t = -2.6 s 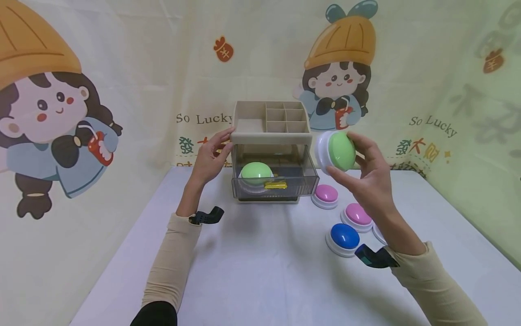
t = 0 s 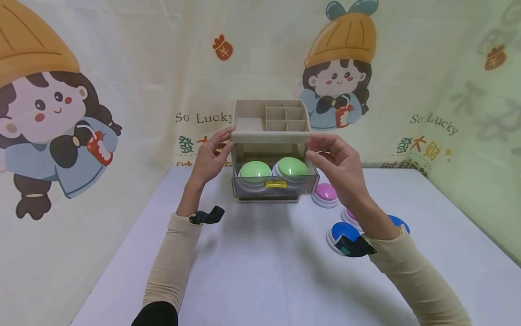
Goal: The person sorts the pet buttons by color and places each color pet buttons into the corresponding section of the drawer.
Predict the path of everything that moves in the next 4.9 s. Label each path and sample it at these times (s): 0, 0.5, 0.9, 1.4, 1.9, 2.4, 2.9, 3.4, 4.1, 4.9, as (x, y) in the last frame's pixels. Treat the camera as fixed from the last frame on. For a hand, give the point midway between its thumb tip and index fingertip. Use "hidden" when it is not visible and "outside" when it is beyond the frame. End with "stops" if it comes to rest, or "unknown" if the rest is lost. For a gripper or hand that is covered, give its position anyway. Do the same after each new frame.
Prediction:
translucent drawer with yellow handle: (275, 178) (275, 178) (275, 178) (275, 178) (275, 178) (275, 178) (274, 173) (273, 162) (272, 153) (271, 152)
right hand: (311, 145) (309, 165) (291, 190) (280, 202) (270, 197) (271, 192) (269, 184) (269, 170) (270, 157) (269, 169)

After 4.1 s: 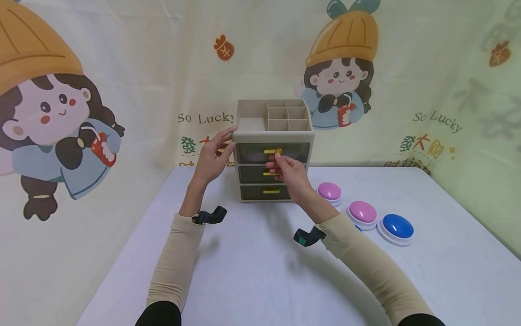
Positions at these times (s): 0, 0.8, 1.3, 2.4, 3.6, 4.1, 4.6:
translucent drawer with yellow handle: (269, 174) (269, 174) (271, 174) (272, 177) (273, 195) stops
right hand: (272, 156) (271, 168) (269, 180) (274, 180) (275, 207) (274, 210) (273, 216)

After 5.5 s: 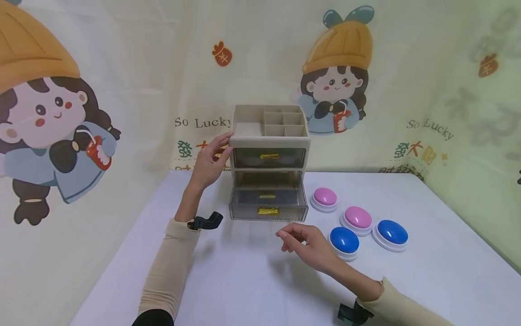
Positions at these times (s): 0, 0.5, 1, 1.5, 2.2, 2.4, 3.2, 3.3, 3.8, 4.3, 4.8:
blue pet button: (344, 243) (344, 243) (344, 243) (344, 243) (344, 243) (345, 241) (345, 240) (346, 240) (345, 240) (346, 236) (344, 229)
right hand: (277, 239) (294, 248) (306, 242) (330, 221) (338, 230) (337, 232) (340, 235) (340, 236) (339, 238) (342, 232) (341, 224)

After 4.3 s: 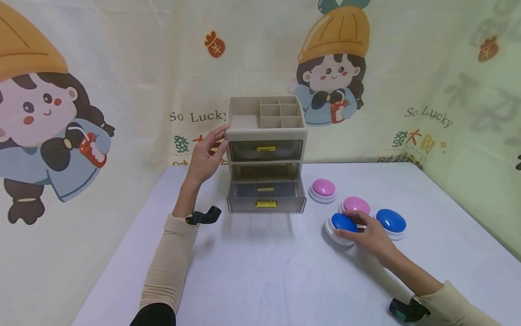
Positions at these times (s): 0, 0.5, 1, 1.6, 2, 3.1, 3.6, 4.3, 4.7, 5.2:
blue pet button: (342, 228) (340, 221) (338, 206) (335, 191) (324, 183) (302, 175) (291, 174) (271, 176) (264, 180) (254, 182)
right hand: (340, 224) (339, 216) (340, 202) (339, 184) (328, 177) (304, 167) (292, 167) (270, 170) (260, 174) (248, 179)

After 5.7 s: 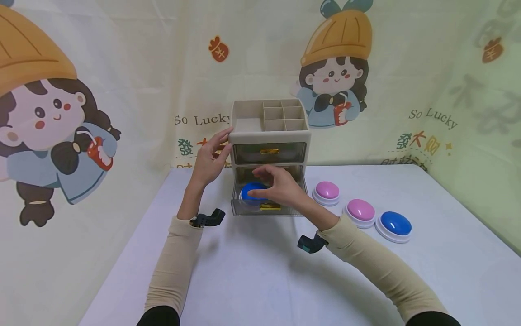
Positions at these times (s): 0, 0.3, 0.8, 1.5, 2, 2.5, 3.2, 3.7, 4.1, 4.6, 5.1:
right hand: (250, 184) (251, 181) (253, 181) (279, 178) (295, 178) (310, 182) (323, 193) (329, 209) (342, 209) (360, 211) (379, 210)

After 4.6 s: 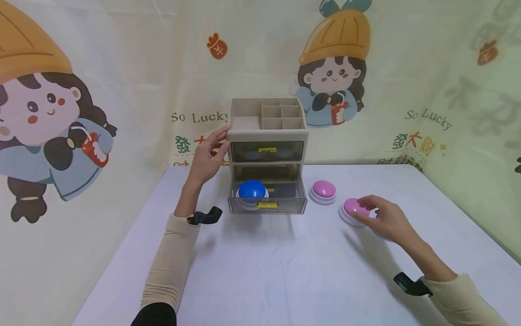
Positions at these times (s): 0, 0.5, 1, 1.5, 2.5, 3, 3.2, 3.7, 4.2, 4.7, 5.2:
blue pet button: (390, 224) (390, 224) (390, 224) (390, 224) (390, 223) (381, 219) (373, 220) (366, 213) (361, 202) (351, 197) (342, 189)
right hand: (357, 210) (375, 209) (387, 207) (387, 213) (388, 217) (380, 213) (372, 215) (367, 207) (362, 196) (350, 192) (341, 184)

